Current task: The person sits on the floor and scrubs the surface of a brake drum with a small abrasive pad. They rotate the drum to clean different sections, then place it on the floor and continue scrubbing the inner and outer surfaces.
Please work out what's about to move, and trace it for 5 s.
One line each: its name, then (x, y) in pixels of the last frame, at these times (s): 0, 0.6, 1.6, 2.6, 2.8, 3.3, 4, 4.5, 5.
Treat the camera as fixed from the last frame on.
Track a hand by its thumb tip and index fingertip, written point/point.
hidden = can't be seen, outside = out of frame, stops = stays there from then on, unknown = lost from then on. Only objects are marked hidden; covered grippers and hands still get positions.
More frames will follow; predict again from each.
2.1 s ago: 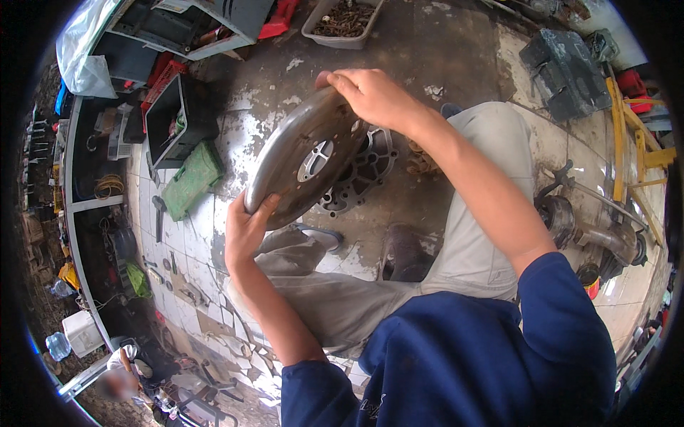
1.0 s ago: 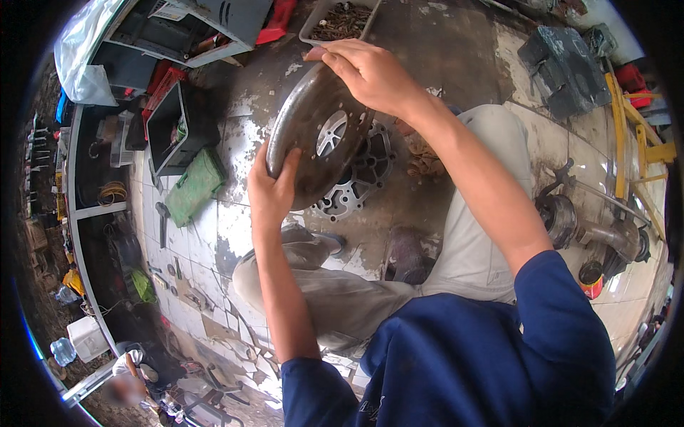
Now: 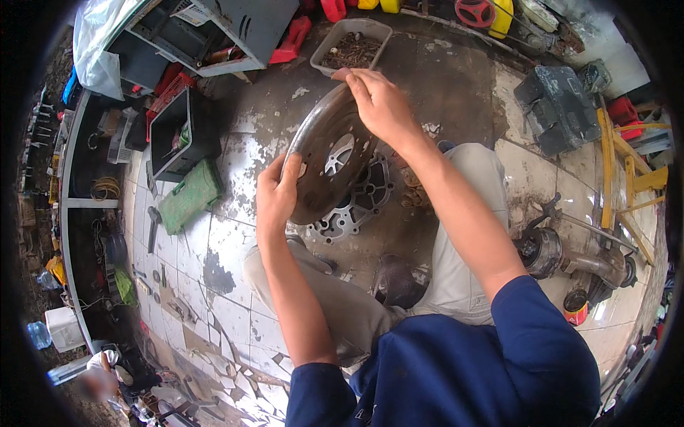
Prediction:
round metal brake drum plate: (332, 153) (330, 154) (329, 154) (302, 191) (305, 186) (310, 187) stops
small reddish-brown abrasive pad: (340, 75) (338, 76) (343, 75) (309, 126) (328, 112) (332, 112) (342, 111) (317, 118) (308, 130)
left hand: (296, 155)/(300, 163) (307, 168)/(299, 164) (299, 181)/(290, 183) (278, 197)/(269, 190) (285, 190)/(278, 182) (277, 183)/(281, 173) (271, 186)/(271, 178) (254, 184)/(268, 180) (256, 188)/(266, 190)
right hand: (349, 77)/(343, 75) (347, 77)/(341, 76) (354, 77)/(344, 73) (326, 128)/(314, 123) (339, 111)/(327, 111) (342, 107)/(331, 109) (347, 111)/(339, 112) (333, 130)/(326, 125) (323, 140)/(315, 125)

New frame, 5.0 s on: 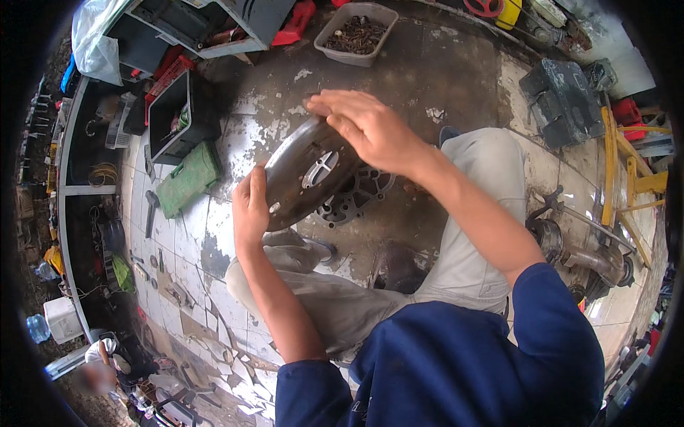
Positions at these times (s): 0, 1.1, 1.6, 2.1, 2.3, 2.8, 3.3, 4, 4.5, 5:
round metal brake drum plate: (313, 169) (315, 162) (310, 170) (298, 175) (298, 177) (296, 173) (308, 165) (311, 165) (308, 171) (308, 162)
small reddish-brown abrasive pad: (313, 105) (332, 88) (316, 98) (293, 106) (288, 111) (300, 103) (312, 101) (309, 98) (314, 104) (298, 118)
left hand: (257, 165)/(267, 169) (258, 164)/(266, 165) (288, 166)/(290, 157) (281, 177)/(278, 168) (275, 174)/(277, 169) (258, 169)/(269, 160) (288, 169)/(282, 161) (291, 169)/(283, 154) (285, 174)/(277, 159) (307, 171)/(295, 157)
right hand: (330, 115)/(321, 101) (337, 101)/(332, 96) (337, 111)/(322, 101) (316, 118)/(304, 105) (311, 112)/(300, 103) (313, 103)/(307, 98) (322, 97)/(314, 97) (323, 97)/(313, 94) (330, 102)/(322, 98) (308, 109)/(302, 114)

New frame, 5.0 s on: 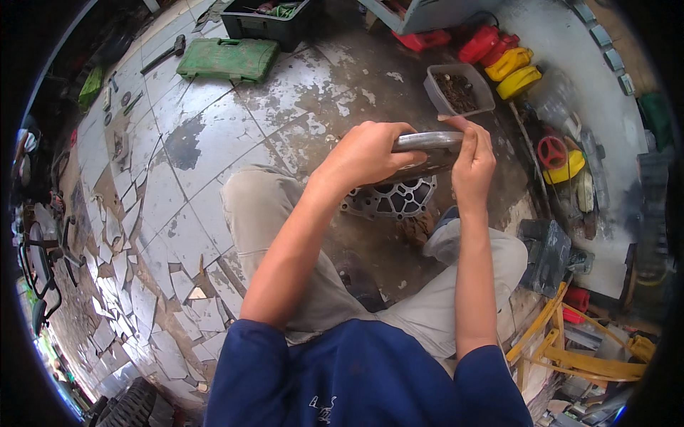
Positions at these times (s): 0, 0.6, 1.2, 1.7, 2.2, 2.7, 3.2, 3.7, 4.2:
round metal brake drum plate: (423, 153) (421, 152) (426, 158) (431, 150) (404, 157) (434, 130) (393, 161) (419, 154) (422, 141)
small reddish-brown abrasive pad: (451, 122) (452, 121) (448, 115) (458, 112) (440, 108) (418, 118) (453, 109) (399, 146) (423, 125)
left hand: (421, 159)/(410, 138) (420, 162)/(411, 140) (417, 168)/(406, 146) (420, 164)/(409, 145) (400, 165)/(391, 143) (390, 171)/(383, 153) (379, 177)/(374, 165) (380, 179)/(370, 171) (371, 179)/(363, 171)
right hand: (471, 127)/(453, 121) (474, 125)/(454, 121) (471, 120)/(447, 117) (472, 122)/(456, 116) (443, 136)/(439, 114) (413, 173)/(418, 126) (419, 160)/(432, 122) (394, 189)/(403, 152) (406, 179)/(408, 144)

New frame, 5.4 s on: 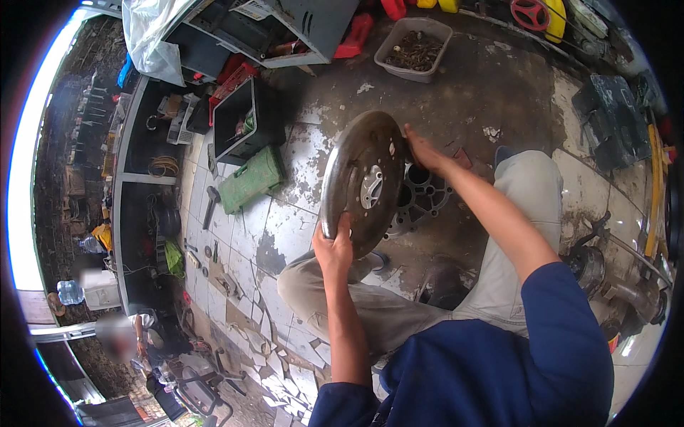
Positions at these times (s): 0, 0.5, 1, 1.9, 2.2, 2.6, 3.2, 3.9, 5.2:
round metal brake drum plate: (363, 184) (352, 196) (363, 191) (367, 193) (370, 191) (362, 196) (371, 174) (359, 196) (405, 197)
small reddish-brown abrasive pad: (407, 132) (314, 147) (351, 122) (348, 145) (341, 144) (332, 148) (322, 209) (333, 139) (418, 111)
left hand: (345, 212)/(342, 217) (350, 211)/(346, 212) (364, 226)/(352, 211) (366, 217)/(350, 200) (378, 200)/(360, 183) (359, 223)/(340, 210) (365, 233)/(345, 211) (372, 225)/(347, 203) (395, 244)/(407, 219)
right hand: (404, 121)/(396, 131) (338, 182)/(322, 146) (366, 134)/(359, 117) (360, 184)/(352, 148) (361, 181)/(348, 149) (348, 185)/(339, 151) (347, 260)/(331, 225) (346, 179)/(341, 147) (418, 95)/(418, 102)

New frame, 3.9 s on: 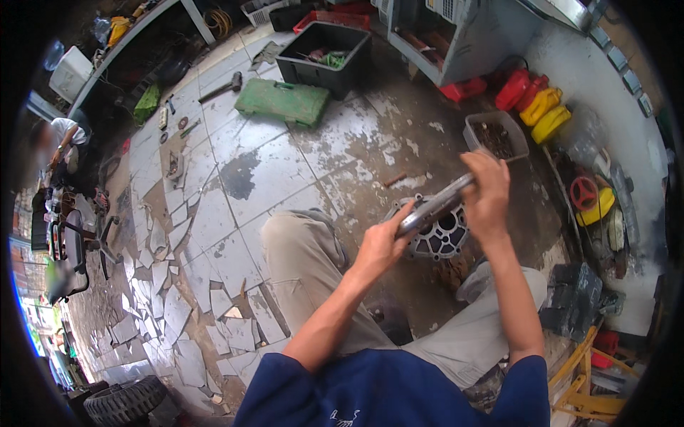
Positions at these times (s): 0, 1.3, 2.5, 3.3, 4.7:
round metal brake drum plate: (436, 206) (429, 231) (427, 225) stops
small reddish-brown abrasive pad: (471, 156) (494, 187) (442, 223) (434, 243) (439, 246)
left hand: (412, 233)/(409, 200) (392, 259)/(419, 248) (418, 195)/(416, 173) (416, 212)/(418, 194) (422, 218)/(421, 207)
right hand: (459, 190)/(462, 164) (507, 179)/(497, 181) (432, 239)/(432, 225) (428, 260)/(431, 246) (418, 276)/(439, 251)

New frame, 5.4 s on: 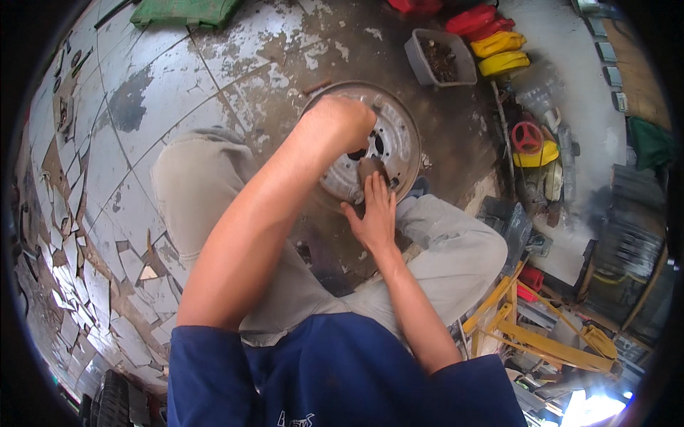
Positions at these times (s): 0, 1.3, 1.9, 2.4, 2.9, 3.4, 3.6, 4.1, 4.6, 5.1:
small reddish-brown abrasive pad: (371, 170) (373, 167) (376, 182) (377, 163) (374, 183) (376, 173) (375, 185) (375, 177) (377, 167) (374, 186)
left hand: (358, 147)/(360, 129) (359, 157)/(353, 140) (362, 148)/(360, 124) (359, 144)/(349, 130) (353, 144)/(355, 116) (363, 144)/(365, 116) (358, 154)/(350, 136) (363, 148)/(364, 120) (332, 115)/(320, 92) (298, 120)/(288, 115)
right hand: (345, 209)/(371, 180) (344, 207)/(373, 176) (344, 223)/(369, 194) (348, 202)/(377, 173) (342, 216)/(371, 186) (344, 209)/(371, 180) (344, 218)/(369, 187) (344, 214)/(373, 180) (342, 208)/(374, 176) (336, 225)/(367, 191)

